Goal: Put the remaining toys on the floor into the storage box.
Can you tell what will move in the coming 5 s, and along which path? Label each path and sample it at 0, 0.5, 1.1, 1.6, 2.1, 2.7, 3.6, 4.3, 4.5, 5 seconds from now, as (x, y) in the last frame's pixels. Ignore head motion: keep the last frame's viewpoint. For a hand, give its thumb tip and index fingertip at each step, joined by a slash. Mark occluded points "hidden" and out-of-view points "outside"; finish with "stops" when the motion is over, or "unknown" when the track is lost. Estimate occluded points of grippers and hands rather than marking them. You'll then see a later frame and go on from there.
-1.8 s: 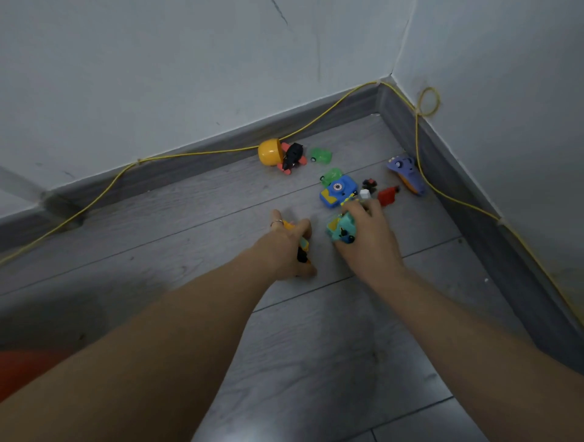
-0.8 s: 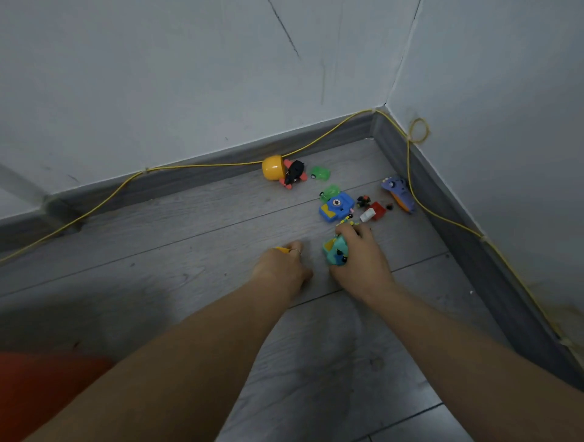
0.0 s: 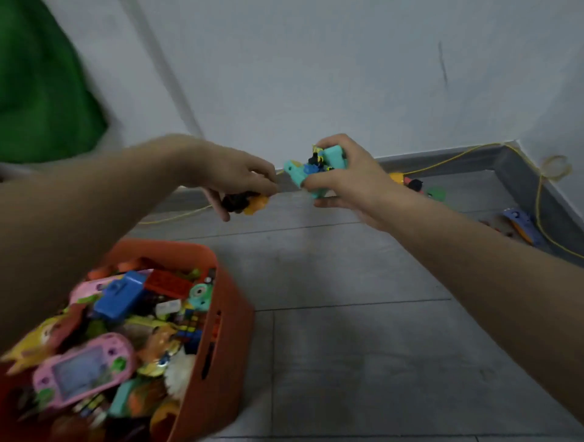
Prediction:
yellow toy camera: (253, 203) (181, 251) (94, 308) hidden hidden hidden hidden hidden hidden hidden
teal toy cameras with striped figure: (315, 169) (114, 271) (154, 294) (154, 294) hidden hidden hidden hidden hidden hidden
blue toy camera: (450, 226) (450, 226) (450, 226) (450, 226) (450, 226) (428, 236) (394, 254) (407, 251) (411, 252) (392, 214)
purple toy guitar: (523, 225) (523, 225) (523, 225) (523, 225) (523, 225) (500, 221) (453, 241) (459, 242) (461, 235) (454, 203)
small red toy: (495, 236) (495, 236) (495, 236) (495, 236) (495, 236) (496, 244) hidden (452, 272) (451, 261) (439, 223)
right hand: (303, 187)/(313, 151) (91, 302)/(83, 238) (250, 201)/(230, 192) (466, 247)/(470, 226) (515, 242)/(516, 222) (510, 223)/(511, 207) (447, 259)/(447, 248) (460, 248)/(454, 231) (460, 241)/(457, 225) (447, 205)/(452, 192)

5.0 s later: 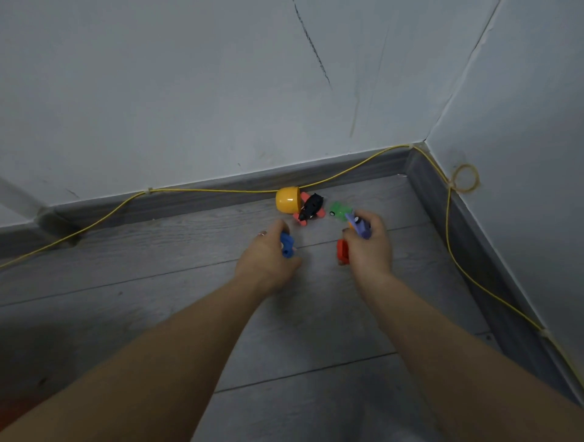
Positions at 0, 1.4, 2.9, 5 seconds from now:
blue toy camera: (287, 244) (298, 226) (272, 204) outside
purple toy guitar: (359, 224) (361, 197) (326, 174) outside
small red toy: (343, 252) (346, 227) (320, 201) outside
yellow plastic egg shell: (288, 200) (288, 200) (292, 169) outside
pink and black toy plane: (311, 207) (313, 221) (294, 187) outside
green toy car: (339, 211) (346, 205) (315, 178) outside
left hand: (297, 254)/(287, 236) (331, 232)/(298, 226) (291, 182)/(293, 178) outside
right hand: (349, 230)/(354, 212) (339, 211)/(355, 190) (311, 188)/(321, 170) (91, 331)/(113, 290)

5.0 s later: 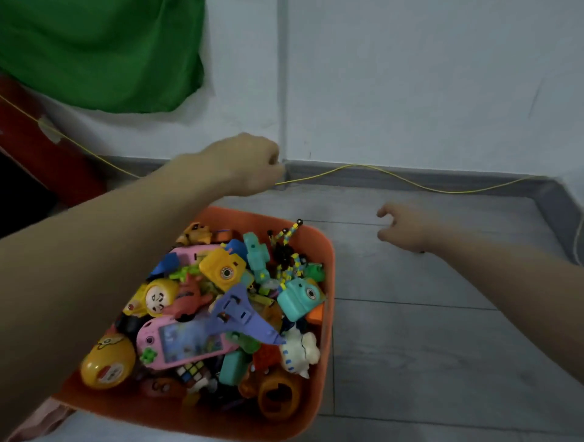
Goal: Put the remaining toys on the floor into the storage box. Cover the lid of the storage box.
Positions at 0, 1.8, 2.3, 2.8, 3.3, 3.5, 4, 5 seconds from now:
pink box lid: (41, 421) (41, 421) (30, 337) (23, 285) (19, 94) (87, 38) (167, 58) (192, 313)
right hand: (380, 233)/(379, 216) (27, 230)/(31, 235) (60, 241)/(88, 243) (44, 206)/(59, 203) (183, 104)/(185, 132) (259, 106)/(242, 139) (291, 142)/(289, 137) (314, 270)/(332, 276)

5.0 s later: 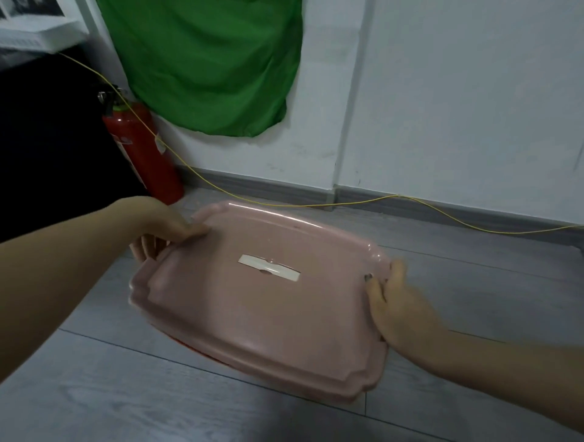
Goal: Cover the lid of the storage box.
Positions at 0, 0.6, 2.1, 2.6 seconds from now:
pink box lid: (265, 293) (264, 294) outside outside
left hand: (212, 224)/(175, 248) (227, 226)/(202, 234) (556, 100)/(502, 149) (526, 179)/(490, 203)
right hand: (367, 272)/(381, 279) (373, 271)/(381, 284) outside outside

